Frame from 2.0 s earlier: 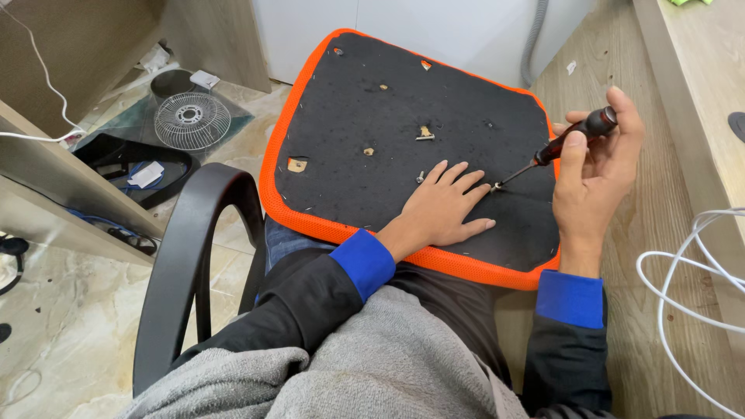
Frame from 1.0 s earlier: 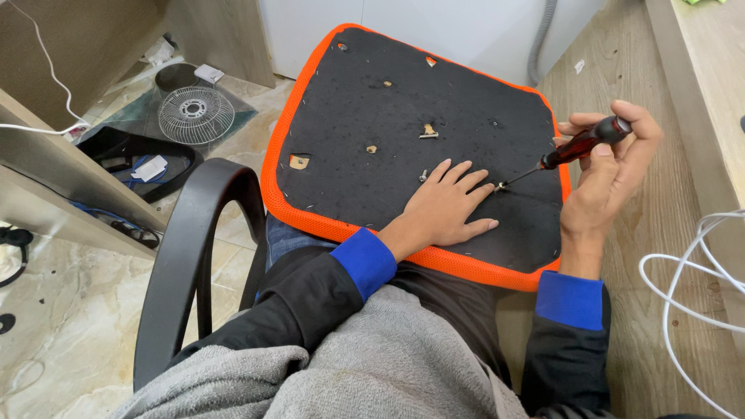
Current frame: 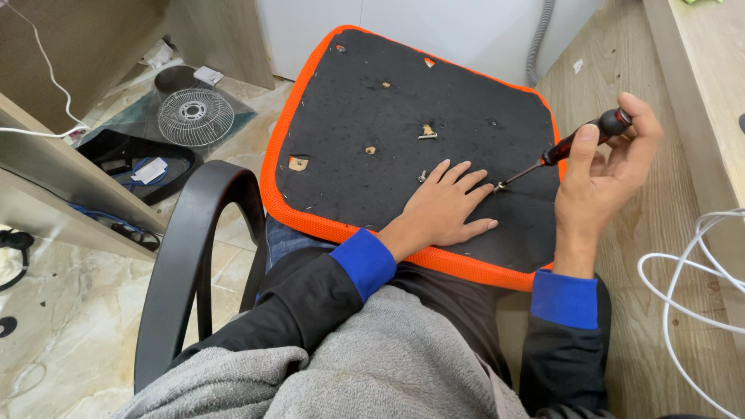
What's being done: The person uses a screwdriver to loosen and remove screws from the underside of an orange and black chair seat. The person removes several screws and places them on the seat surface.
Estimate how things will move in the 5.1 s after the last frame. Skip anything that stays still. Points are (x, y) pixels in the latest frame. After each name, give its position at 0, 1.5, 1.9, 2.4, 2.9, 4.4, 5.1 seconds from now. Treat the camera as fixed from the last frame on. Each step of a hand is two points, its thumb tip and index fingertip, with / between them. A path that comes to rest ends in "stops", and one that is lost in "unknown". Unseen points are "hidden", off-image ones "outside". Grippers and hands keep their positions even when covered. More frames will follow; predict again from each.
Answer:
red and black screwdriver: (567, 147) (566, 146) (562, 142) (569, 146) (567, 152) (567, 144) (584, 164)
left hand: (493, 225)/(488, 184) (493, 225)/(489, 185) (493, 225)/(489, 185) (501, 238)/(494, 170) (503, 231)/(497, 160) (497, 231)/(488, 182) (496, 225)/(488, 181)
right hand: (588, 128)/(623, 101) (591, 137)/(615, 102) (583, 136)/(614, 95) (600, 134)/(624, 95) (586, 128)/(626, 97) (594, 141)/(616, 106) (644, 167)/(613, 143)

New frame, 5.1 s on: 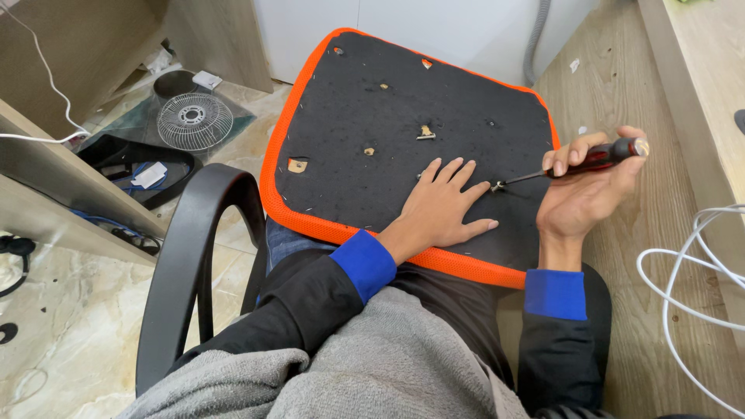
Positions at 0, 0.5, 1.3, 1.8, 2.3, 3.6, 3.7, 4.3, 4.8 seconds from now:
left hand: (493, 225)/(485, 181) (493, 224)/(485, 182) (493, 224)/(485, 183) (491, 224)/(485, 184) (493, 215)/(493, 180) (507, 192)/(499, 180) (505, 193)/(499, 182) (498, 189)/(500, 179) (504, 188)/(506, 179)
right hand: (639, 165)/(608, 142) (666, 173)/(603, 150) (657, 174)/(590, 156) (663, 176)/(585, 162) (663, 177)/(594, 157) (633, 167)/(575, 149) (641, 169)/(574, 148) (644, 177)/(580, 153) (658, 170)/(591, 149)

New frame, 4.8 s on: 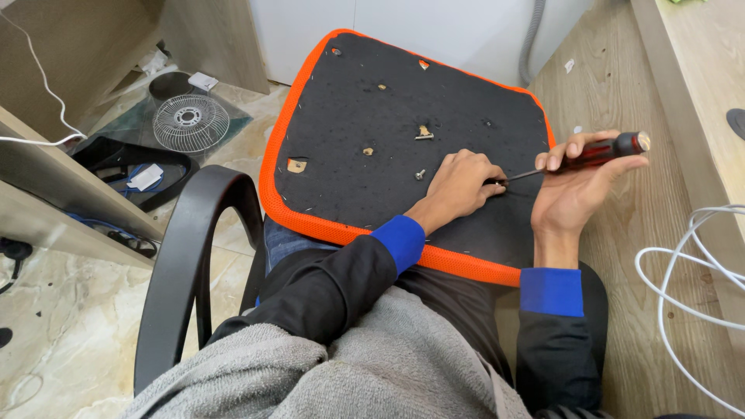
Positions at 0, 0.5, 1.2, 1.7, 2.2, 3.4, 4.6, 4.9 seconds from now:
red and black screwdriver: (581, 158) (582, 157) (577, 154) (580, 155) (574, 152) stops
right hand: (652, 170)/(587, 150) (646, 160)/(583, 142) (628, 168)/(577, 139) (638, 172)/(588, 138) (617, 163)/(572, 144) (624, 161)/(570, 141) (619, 155)/(560, 143) (610, 156)/(569, 139)

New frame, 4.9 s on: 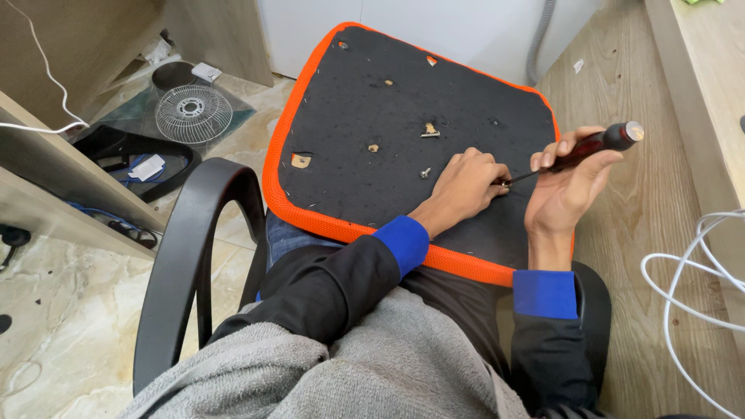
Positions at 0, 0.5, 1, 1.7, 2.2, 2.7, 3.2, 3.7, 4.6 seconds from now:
right hand: (621, 157)/(578, 139) (621, 156)/(568, 142) (628, 154)/(564, 148) (602, 153)/(580, 138) (600, 154)/(577, 137) (621, 160)/(573, 140) (620, 167)/(582, 136) (622, 165)/(569, 147) (631, 153)/(574, 141)

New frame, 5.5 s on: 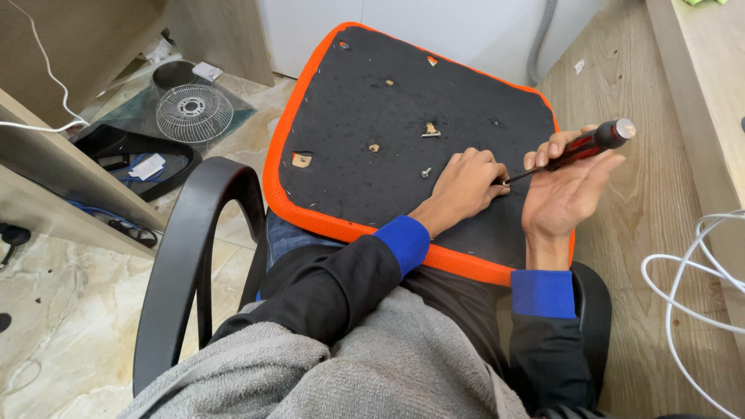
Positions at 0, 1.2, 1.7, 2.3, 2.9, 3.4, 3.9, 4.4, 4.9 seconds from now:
right hand: (620, 162)/(577, 141) (620, 157)/(587, 141) (635, 159)/(580, 143) (643, 163)/(590, 142) (631, 158)/(575, 145) (630, 157)/(572, 143) (638, 167)/(588, 145) stops

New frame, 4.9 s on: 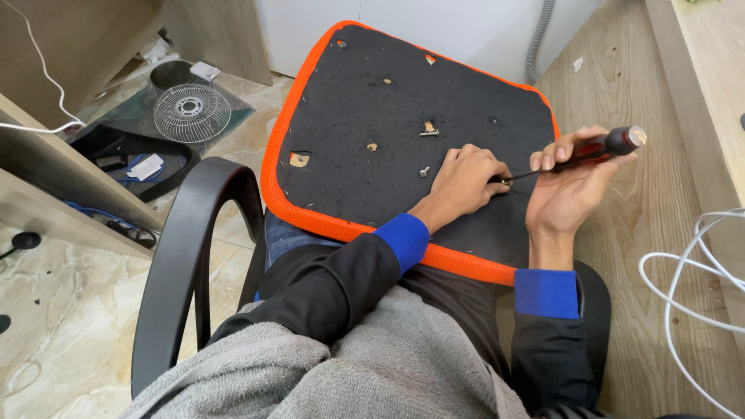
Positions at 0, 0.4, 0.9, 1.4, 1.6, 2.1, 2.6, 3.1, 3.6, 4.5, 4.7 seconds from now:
right hand: (638, 160)/(579, 143) (627, 157)/(579, 138) (628, 162)/(587, 135) (638, 160)/(588, 138) (630, 159)/(586, 143) (632, 167)/(593, 137) (628, 162)/(580, 140) (630, 167)/(575, 147) (622, 162)/(580, 143) (622, 156)/(581, 138) (621, 162)/(589, 135)

